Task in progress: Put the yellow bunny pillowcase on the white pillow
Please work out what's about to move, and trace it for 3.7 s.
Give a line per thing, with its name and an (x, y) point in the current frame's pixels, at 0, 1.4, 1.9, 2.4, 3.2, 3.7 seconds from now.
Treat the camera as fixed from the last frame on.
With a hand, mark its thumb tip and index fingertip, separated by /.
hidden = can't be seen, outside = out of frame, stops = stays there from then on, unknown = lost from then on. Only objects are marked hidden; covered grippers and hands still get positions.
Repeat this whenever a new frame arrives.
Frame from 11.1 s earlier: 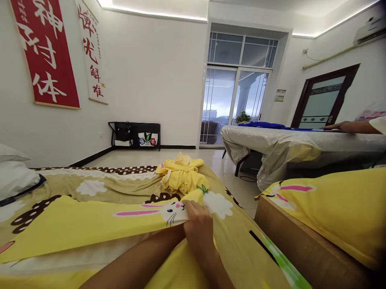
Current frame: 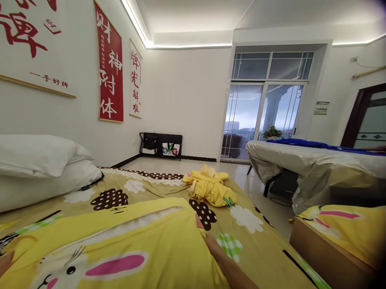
yellow bunny pillowcase: (118, 250) (151, 231) (160, 236) (152, 235) (147, 255) (141, 262)
white pillow: (121, 230) (137, 248) (138, 251) (133, 246) (140, 237) (148, 242)
right hand: (194, 230)/(190, 237) (214, 221)/(214, 234) (227, 211)/(226, 215) (230, 220)/(229, 224) (223, 242)/(215, 242) (239, 235)/(232, 233)

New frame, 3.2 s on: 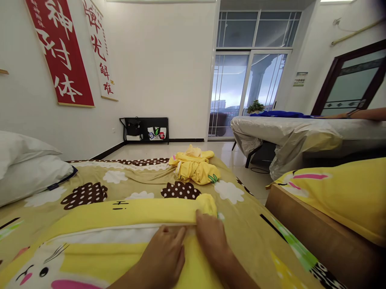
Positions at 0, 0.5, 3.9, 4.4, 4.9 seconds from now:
yellow bunny pillowcase: (121, 253) (115, 261) (126, 257) (120, 260) (114, 262)
white pillow: (112, 236) (124, 237) hidden hidden (133, 242)
left hand: (182, 251)/(188, 240) (204, 231)/(208, 223) unknown
right hand: (205, 222)/(198, 222) (221, 214)/(214, 212) (218, 208)/(207, 201) (216, 207)/(209, 204) (220, 211)/(213, 208)

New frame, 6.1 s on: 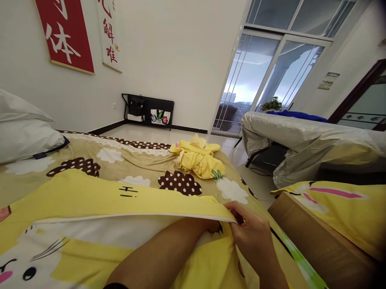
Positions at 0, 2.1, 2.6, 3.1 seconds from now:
yellow bunny pillowcase: (109, 253) (115, 219) (115, 231) (111, 216)
white pillow: hidden (145, 245) (125, 210) (119, 213)
right hand: (230, 217)/(222, 214) (214, 149)/(215, 149) unknown

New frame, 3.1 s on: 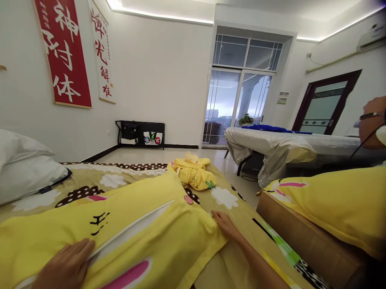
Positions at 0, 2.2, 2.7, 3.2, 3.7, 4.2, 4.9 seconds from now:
yellow bunny pillowcase: (124, 237) (128, 227) (134, 221) (132, 251) (141, 250) (138, 244) (140, 234)
white pillow: (130, 233) hidden (152, 245) (132, 211) (140, 222) (137, 222) (130, 225)
right hand: (211, 210)/(213, 221) (225, 280)/outside (223, 259)/(230, 268) (184, 201)/(191, 206) (205, 220)/(203, 220) (205, 226)/(199, 218) (209, 220)/(211, 227)

